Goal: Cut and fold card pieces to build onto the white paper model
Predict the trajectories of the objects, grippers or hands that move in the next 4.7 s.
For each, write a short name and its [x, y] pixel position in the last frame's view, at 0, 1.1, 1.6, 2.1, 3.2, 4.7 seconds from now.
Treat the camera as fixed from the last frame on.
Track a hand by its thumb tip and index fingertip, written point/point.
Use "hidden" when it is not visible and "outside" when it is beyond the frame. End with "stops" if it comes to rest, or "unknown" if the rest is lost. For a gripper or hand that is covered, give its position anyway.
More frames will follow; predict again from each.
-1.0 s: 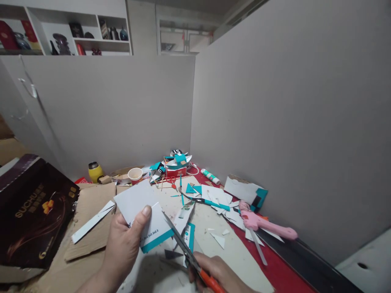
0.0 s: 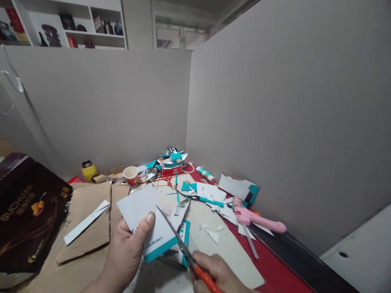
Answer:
scissors with green and orange handles: [187, 253] [198, 246] [199, 215] [204, 217] stops
white card piece with teal edge: [147, 221] [174, 250] [156, 216] [145, 208] [140, 209] [145, 206]
white boat-shaped paper model: hidden [139, 229] [139, 229] [139, 229] [139, 229] [145, 221]
left hand: [154, 214]/[157, 216] [178, 234]/[180, 245] [154, 210]/[152, 209] [144, 207]/[141, 202] [138, 206]/[143, 200] [139, 216]/[143, 203]
right hand: [192, 287]/[199, 284] [205, 269]/[193, 267] [206, 218]/[210, 217] [160, 226]/[155, 194] [146, 219]/[139, 201] [144, 215]/[147, 211]

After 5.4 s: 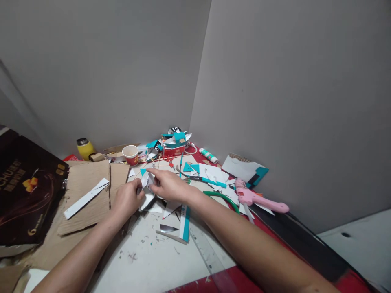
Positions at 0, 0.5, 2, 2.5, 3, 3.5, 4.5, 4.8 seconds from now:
white boat-shaped paper model: [147, 199] [149, 200] [148, 200] [148, 202] [149, 206] [150, 207] [148, 194] [149, 194]
left hand: [141, 191]/[142, 192] [143, 193]/[143, 194] [142, 191]/[141, 186] [141, 192]/[141, 192] [145, 199]/[144, 197] [145, 198]/[146, 196] [139, 186]/[140, 189] [140, 186]/[140, 189]
right hand: [153, 185]/[146, 170] [157, 178]/[150, 177] [150, 189]/[141, 176] [149, 191]/[144, 189] [155, 194]/[149, 185] [153, 195]/[150, 181] [154, 188]/[154, 158] [153, 188]/[154, 160]

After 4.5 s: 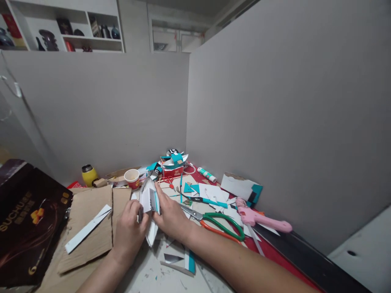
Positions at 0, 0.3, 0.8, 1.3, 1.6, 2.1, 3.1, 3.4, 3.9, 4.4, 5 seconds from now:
white card piece with teal edge: [151, 200] [152, 200] [150, 200] [150, 201] [151, 206] [151, 214] [149, 218] [150, 217] [150, 216] [156, 212] [155, 197]
white boat-shaped paper model: [151, 220] [153, 219] [153, 220] [150, 222] [149, 226] [149, 236] [152, 234] [154, 233] [155, 232] [158, 229] [154, 223]
left hand: [142, 211]/[144, 214] [144, 211]/[144, 214] [142, 212]/[143, 217] [142, 213]/[144, 218] [144, 217]/[147, 218] [144, 224]/[148, 223] [148, 226]/[154, 207] [150, 225]/[151, 201] [149, 225]/[152, 203] [150, 225]/[152, 204] [147, 228]/[147, 200]
right hand: [157, 213]/[156, 182] [156, 212]/[156, 184] [156, 213]/[154, 186] [157, 212]/[151, 190] [156, 216]/[150, 196] [155, 222]/[148, 199] [158, 223]/[150, 214] [159, 223]/[152, 217] [158, 224]/[151, 212] [164, 213]/[158, 204] [163, 195]/[157, 184]

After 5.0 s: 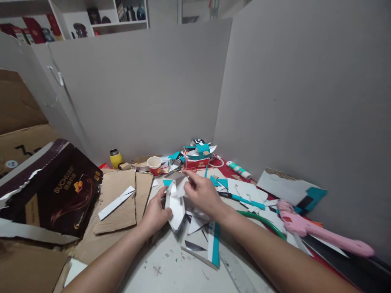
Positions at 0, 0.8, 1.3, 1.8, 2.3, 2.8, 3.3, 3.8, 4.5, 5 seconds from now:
white card piece with teal edge: [178, 184] [178, 185] [176, 192] [179, 194] [183, 182] [186, 181] [184, 184] [182, 186] [176, 190] [171, 198]
white boat-shaped paper model: [176, 208] [124, 184] [117, 184] stops
left hand: [168, 212]/[169, 186] [134, 168]/[126, 159] [177, 190]/[175, 188] [176, 190]/[173, 198] [167, 181]/[165, 193] [146, 144]/[143, 147] [143, 166]/[141, 163] [144, 165]/[142, 161] [135, 160]/[134, 156] [94, 170]/[93, 168]
right hand: [187, 183]/[180, 171] [184, 182]/[184, 180] [177, 182]/[181, 189] [180, 179]/[182, 190] [183, 175]/[182, 187] [187, 174]/[186, 185] [184, 176]/[186, 188] [182, 178]/[183, 189] [175, 187]/[172, 187] [176, 200]/[170, 196]

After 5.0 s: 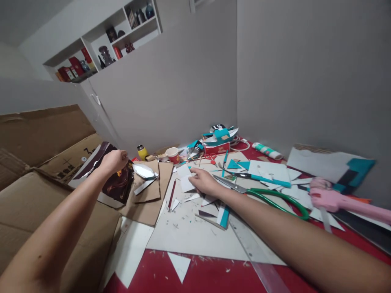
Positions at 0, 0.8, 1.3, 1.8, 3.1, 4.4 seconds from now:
left hand: [127, 159]/[127, 159] [105, 167]/[103, 167] [101, 167]/[96, 161] [103, 170]/[93, 158] [137, 220]/[128, 219] [120, 187]/[115, 184]
right hand: [190, 179]/[185, 177] [192, 181]/[185, 171] [191, 181]/[186, 170] [192, 181]/[187, 168] stops

